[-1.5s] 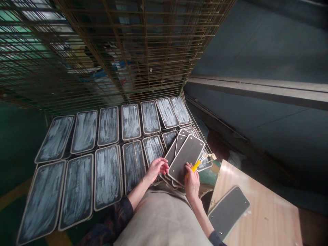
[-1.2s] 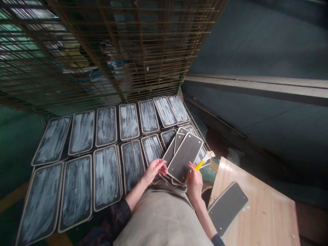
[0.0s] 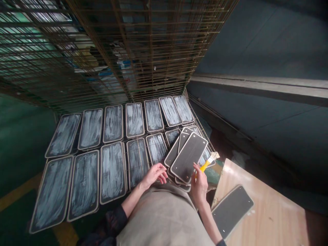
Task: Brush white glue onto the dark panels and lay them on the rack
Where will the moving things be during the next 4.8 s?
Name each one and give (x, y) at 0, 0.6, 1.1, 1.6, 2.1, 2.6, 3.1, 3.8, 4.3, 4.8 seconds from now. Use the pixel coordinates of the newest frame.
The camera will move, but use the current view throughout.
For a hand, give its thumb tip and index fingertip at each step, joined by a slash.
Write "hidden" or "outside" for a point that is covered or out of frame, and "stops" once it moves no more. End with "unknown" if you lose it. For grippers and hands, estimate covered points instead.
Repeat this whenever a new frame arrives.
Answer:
yellow-handled brush: (207, 164) (206, 166) (205, 166) (208, 162) (210, 158) (222, 155) (204, 150) (199, 145) (198, 143) (195, 175)
dark panel with beige border: (189, 157) (189, 157) (189, 157) (189, 158) (190, 158) (190, 148) (184, 155) stops
left hand: (166, 168)/(165, 171) (160, 185)/(160, 189) (155, 195)/(157, 196) (173, 168)/(170, 164) (180, 166)/(175, 167) (182, 163)/(177, 165) (178, 168)/(171, 169) stops
right hand: (195, 175)/(194, 166) (195, 176)/(193, 167) (194, 177)/(193, 167) (201, 175)/(197, 167) (210, 172)/(206, 162) (218, 171)/(216, 162) (207, 157)/(205, 153) (199, 148)/(197, 146) (199, 145)/(197, 143) (197, 181)/(193, 177)

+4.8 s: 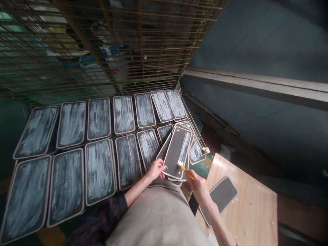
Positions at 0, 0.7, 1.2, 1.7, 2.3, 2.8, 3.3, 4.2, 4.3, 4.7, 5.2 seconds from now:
yellow-handled brush: (187, 172) (190, 144) (183, 140) (181, 144) (182, 156) (179, 159) (192, 145) (190, 144) (188, 149) (187, 176) (184, 174)
right hand: (189, 177)/(185, 173) (194, 146)/(192, 145) (185, 142)/(182, 141) (182, 147)/(179, 145) (189, 155)/(187, 155) (186, 157)/(183, 157) (199, 145)/(197, 145) (192, 148)/(190, 146) (191, 154)/(188, 151) (189, 181)/(187, 177) (190, 177)/(188, 175)

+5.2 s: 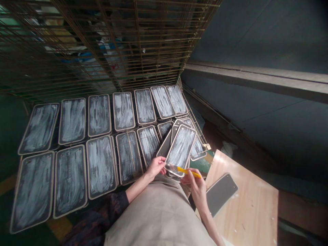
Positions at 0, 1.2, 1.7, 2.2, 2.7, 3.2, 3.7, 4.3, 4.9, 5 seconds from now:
yellow-handled brush: (183, 171) hidden hidden (217, 177) (235, 236) outside outside outside outside outside
dark panel with beige border: (180, 150) (192, 91) (180, 100) stops
left hand: (168, 162)/(166, 161) (190, 110)/(187, 105) (181, 111)/(177, 111) (179, 119)/(177, 119) (174, 165)/(167, 166) (173, 167)/(167, 164) unknown

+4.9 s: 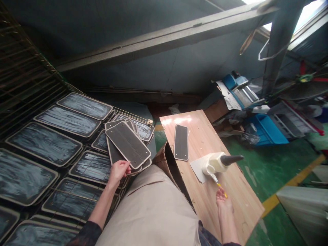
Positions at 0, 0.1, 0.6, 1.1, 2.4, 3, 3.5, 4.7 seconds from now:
yellow-handled brush: (218, 184) (219, 183) (218, 179) (185, 154) (136, 146) (113, 123) (124, 150) (128, 149)
left hand: (132, 161)/(129, 164) (132, 161)/(129, 164) (131, 161)/(128, 163) (132, 160)/(128, 163) (127, 161)/(124, 165) stops
right hand: (225, 192)/(226, 191) (223, 189)/(224, 187) (222, 182)/(221, 181) (187, 160)/(188, 156) (139, 147)/(137, 148) (115, 123)/(115, 124) (126, 147)/(126, 149) (129, 147)/(131, 149)

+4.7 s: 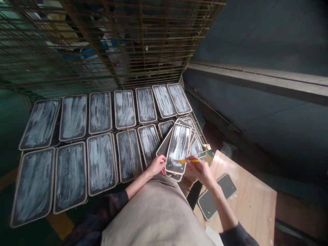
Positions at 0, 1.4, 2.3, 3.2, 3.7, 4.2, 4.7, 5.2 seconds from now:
yellow-handled brush: (186, 161) (189, 166) (191, 142) (191, 176) (184, 149) (206, 166) (197, 162) (195, 162)
dark panel with beige border: (178, 148) (179, 148) (179, 148) (179, 147) (178, 148) (184, 148) (179, 144) (132, 155)
stack of dark panels: (173, 150) (173, 150) (173, 150) (173, 150) (173, 150) (173, 150) (169, 165) (176, 147)
left hand: (169, 163)/(166, 162) (169, 162)/(166, 162) (170, 162)/(167, 161) (169, 163)/(168, 162) (171, 163)/(170, 161) (173, 159)/(175, 155) (163, 156)/(166, 147) (121, 178)/(122, 170)
right hand: (189, 162)/(186, 162) (193, 166)/(191, 166) (193, 145)/(191, 144) (196, 176)/(194, 175) (188, 153)/(186, 152) (197, 164)/(196, 160) (183, 161)/(186, 160) (182, 159)/(188, 159)

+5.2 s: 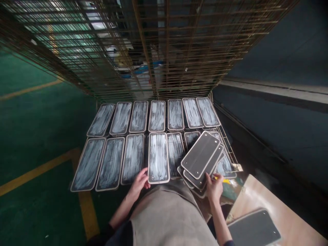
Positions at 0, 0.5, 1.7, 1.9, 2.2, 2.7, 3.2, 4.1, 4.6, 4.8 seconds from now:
yellow-handled brush: (223, 180) (226, 181) (230, 190) (226, 196) (228, 201) outside outside outside outside outside
stack of dark panels: (201, 159) (202, 159) (203, 163) (203, 165) (202, 167) (215, 198) outside (268, 239) (255, 235) (252, 232)
left hand: (150, 175)/(149, 169) (148, 176)/(147, 173) (201, 170)/(198, 163) (196, 170)/(192, 161) (198, 173)/(193, 166) (219, 213)/(215, 197) outside/(267, 242) (252, 234)/(248, 232) (242, 233)/(232, 223) (240, 233)/(229, 224)
right hand: (209, 173)/(214, 175) (209, 173)/(215, 176) (212, 183)/(215, 182) (209, 186)/(212, 185) (210, 190)/(214, 188) (232, 244)/(235, 234) outside outside outside outside

